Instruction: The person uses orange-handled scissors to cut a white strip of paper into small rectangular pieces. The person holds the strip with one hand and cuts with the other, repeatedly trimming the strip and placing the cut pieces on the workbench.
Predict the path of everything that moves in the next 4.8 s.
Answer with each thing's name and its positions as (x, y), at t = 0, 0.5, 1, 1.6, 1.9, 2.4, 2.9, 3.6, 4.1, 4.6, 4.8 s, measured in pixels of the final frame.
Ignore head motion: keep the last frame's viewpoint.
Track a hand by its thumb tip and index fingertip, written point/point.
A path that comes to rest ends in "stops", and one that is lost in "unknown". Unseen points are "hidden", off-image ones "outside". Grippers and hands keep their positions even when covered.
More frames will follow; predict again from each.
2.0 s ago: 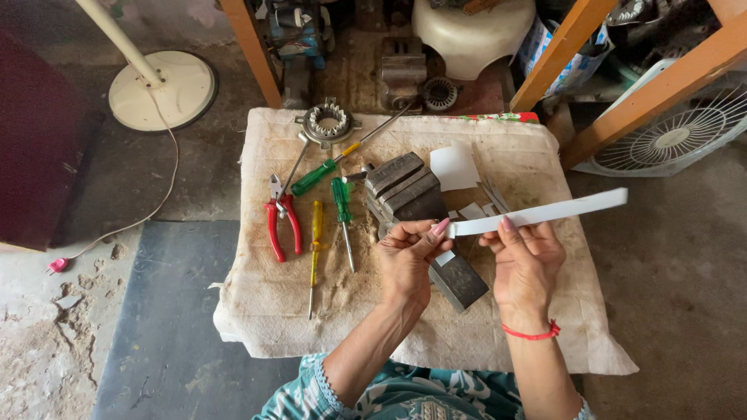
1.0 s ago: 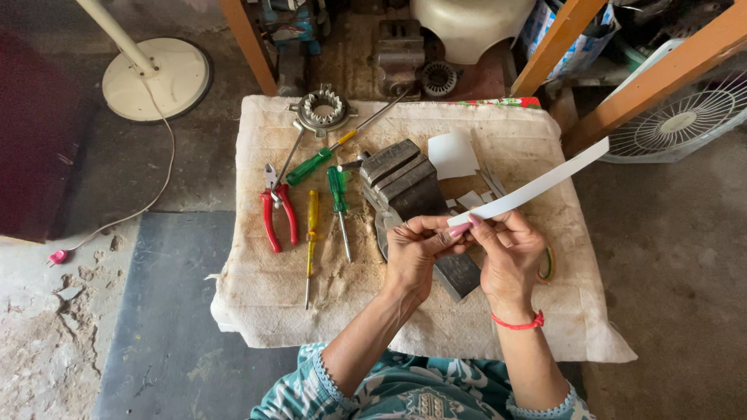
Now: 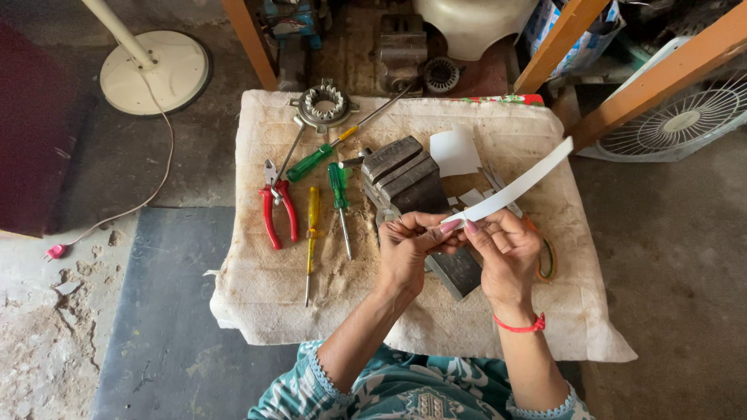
orange-handled scissors: (514, 210) (514, 210) (514, 210) (520, 216) (528, 231) (509, 288) (496, 258) (479, 268) (477, 278) (479, 282) (485, 278)
long white paper strip: (517, 189) (532, 183) (505, 189) (492, 190) (488, 193) (491, 179) (496, 194) (479, 204) (479, 201) (474, 204) (473, 198)
small white paper template piece: (452, 219) hidden hidden (447, 213) (442, 212) (446, 200) hidden hidden hidden hidden (447, 216)
left hand: (447, 224)/(449, 219) (450, 225)/(454, 220) (441, 213)/(445, 219) (439, 211)/(440, 218) (435, 206)/(436, 214) (438, 197)/(440, 203) (447, 207)/(447, 214) (442, 211)/(443, 216) stops
right hand: (470, 224)/(469, 216) (472, 224)/(474, 215) (457, 221)/(458, 215) (519, 267)/(537, 241) (532, 258)/(549, 248) (522, 338)/(506, 311) (495, 298)/(478, 282) (483, 300)/(472, 291) (481, 307)/(472, 294) (476, 306)/(469, 303) (487, 305)/(479, 300)

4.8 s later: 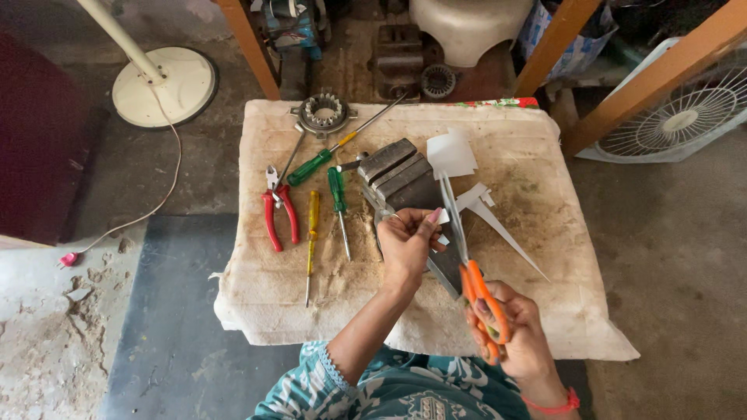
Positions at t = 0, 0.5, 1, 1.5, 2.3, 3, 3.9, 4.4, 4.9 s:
orange-handled scissors: (466, 261) (505, 226) (486, 200) (486, 200) (486, 200) (486, 200) (486, 200) (486, 200) (499, 222)
long white paper strip: (470, 196) (470, 196) (470, 196) (462, 199) (526, 186) (518, 189) (534, 187) (530, 188) (491, 192)
small white paper template piece: (442, 216) (441, 224) (427, 232) (433, 226) (444, 223) (445, 223) hidden hidden (449, 217)
left hand: (436, 212)/(437, 217) (441, 231)/(440, 223) (421, 235)/(425, 217) (427, 222)/(424, 228) (432, 223)/(433, 225) (443, 223)/(441, 226) (449, 224)/(450, 219) (446, 221)/(449, 218) (441, 214)/(442, 216)
right hand: (482, 302)/(474, 298) (505, 254)/(515, 250) (457, 236)/(456, 233) (454, 202)/(455, 214) (479, 199)/(479, 203) (462, 221)/(466, 214) (466, 219)/(473, 212) (463, 219)/(470, 214) (501, 249)/(516, 238)

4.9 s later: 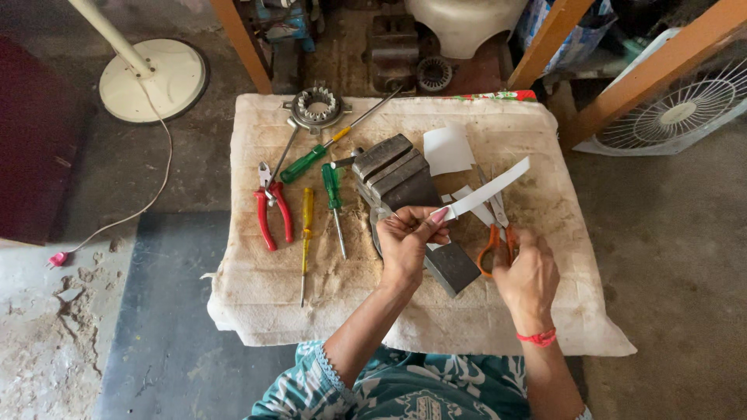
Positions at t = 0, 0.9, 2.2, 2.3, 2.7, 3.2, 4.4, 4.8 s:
orange-handled scissors: (501, 222) (526, 273) (463, 235) (464, 235) (468, 240) (469, 247) (515, 220) (515, 220)
long white paper strip: (490, 189) (493, 163) (491, 178) (493, 178) (481, 189) (486, 184) (477, 202) (477, 202)
small white paper template piece: (447, 213) (446, 196) (445, 200) (446, 200) (448, 202) (448, 204) (444, 243) (415, 220)
left hand: (439, 211)/(440, 213) (440, 194)/(440, 197) (438, 200)/(438, 202) (438, 200)/(438, 202) (438, 202)/(439, 203) (440, 203)/(439, 204) (449, 252)/(451, 234) (413, 224)/(411, 211)
right hand: (499, 245)/(515, 234) (541, 323)/(521, 295) (494, 275)/(471, 264) (494, 277)/(471, 264) (491, 279)/(474, 270) (490, 285)/(478, 279) (455, 242)/(452, 238) (445, 244)/(446, 236)

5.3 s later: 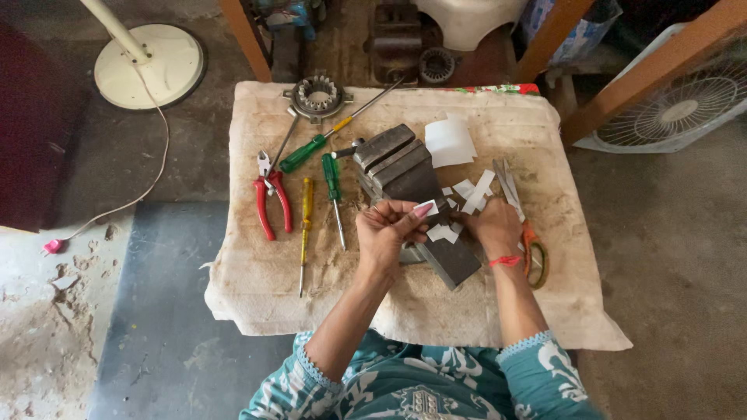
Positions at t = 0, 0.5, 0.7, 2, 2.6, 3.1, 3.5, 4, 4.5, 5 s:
long white paper strip: (477, 194) (475, 191) (460, 187) (549, 168) (538, 179) (540, 182) (541, 187) (547, 190) (545, 193) (537, 187)
small white paper template piece: (427, 209) (426, 210) (425, 209) (462, 203) (463, 201) (461, 199) hidden hidden hidden hidden
left hand: (421, 208)/(420, 211) (419, 208)/(418, 210) (419, 209)/(418, 212) (452, 206)/(451, 204) (455, 201)/(451, 202) (458, 201)/(453, 190) (459, 206)/(458, 197) (456, 207)/(458, 204) (462, 217)/(460, 200) (462, 208)/(465, 207)
right hand: (455, 214)/(478, 206) (451, 213)/(476, 210) (451, 213)/(468, 214) (526, 176)/(529, 179) (510, 185)/(511, 184) (479, 201)/(481, 192) (478, 206)/(482, 197) (474, 209)/(479, 201) stops

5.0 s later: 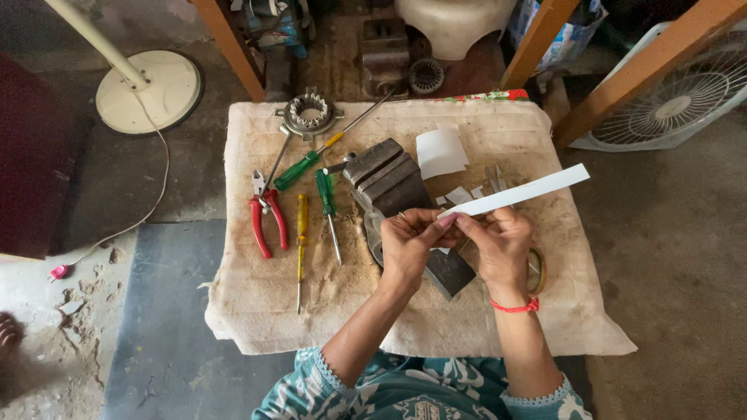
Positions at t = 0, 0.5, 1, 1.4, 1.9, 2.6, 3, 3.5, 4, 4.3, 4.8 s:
orange-handled scissors: (500, 184) (500, 184) (513, 225) (515, 223) (534, 236) (467, 256) (453, 243) (455, 244) (456, 246) (457, 251) (461, 257)
long white paper strip: (518, 194) (514, 200) (498, 189) (505, 194) (493, 196) (476, 192) (480, 200) (488, 200) (485, 200) (491, 203) (482, 209)
left hand: (448, 217)/(451, 216) (440, 212)/(444, 215) (438, 196)/(440, 195) (443, 195)/(445, 196) (436, 189)/(438, 194) (435, 189)/(436, 194) (436, 191)/(437, 195) (437, 192)/(438, 196) stops
right hand: (462, 217)/(463, 210) (455, 217)/(459, 207) (498, 263)/(518, 255) (504, 272)/(532, 249) (531, 268)/(535, 250) (499, 304)/(478, 284) (475, 282)/(461, 270) (478, 281)/(463, 271) (475, 281)/(462, 275) (474, 288)/(466, 283) (469, 292)/(465, 285)

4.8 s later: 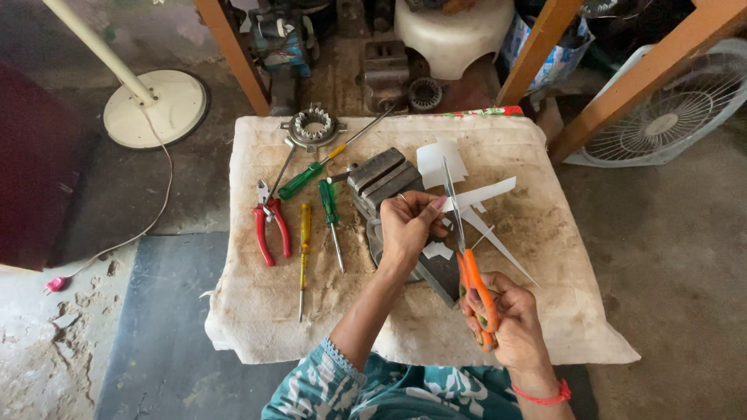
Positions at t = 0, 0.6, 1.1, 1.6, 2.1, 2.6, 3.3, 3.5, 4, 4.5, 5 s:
orange-handled scissors: (462, 246) (495, 233) (491, 256) stops
long white paper strip: (481, 194) (458, 222) (458, 222) (458, 222) (455, 220) (451, 223) (466, 237) (474, 240) (478, 200) stops
small white paper template piece: hidden (446, 215) (440, 230) (429, 209) (436, 208) (439, 210) stops
small white paper rectangle: hidden hidden (443, 230) (443, 248) stops
left hand: (441, 199)/(443, 204) (444, 217)/(446, 214) (440, 236)/(439, 224) (429, 215)/(427, 203) (433, 210)/(432, 203) (435, 211)/(434, 205) (442, 215)/(439, 216) stops
right hand: (471, 293)/(467, 287) (506, 264)/(513, 249) (446, 231)/(443, 232) (448, 250)/(452, 243) (472, 220)/(474, 207) (459, 223)/(464, 218) (463, 208)/(461, 204) (481, 202)/(487, 198) (452, 205)/(450, 204) (454, 206)/(453, 205) (464, 206)/(454, 209)

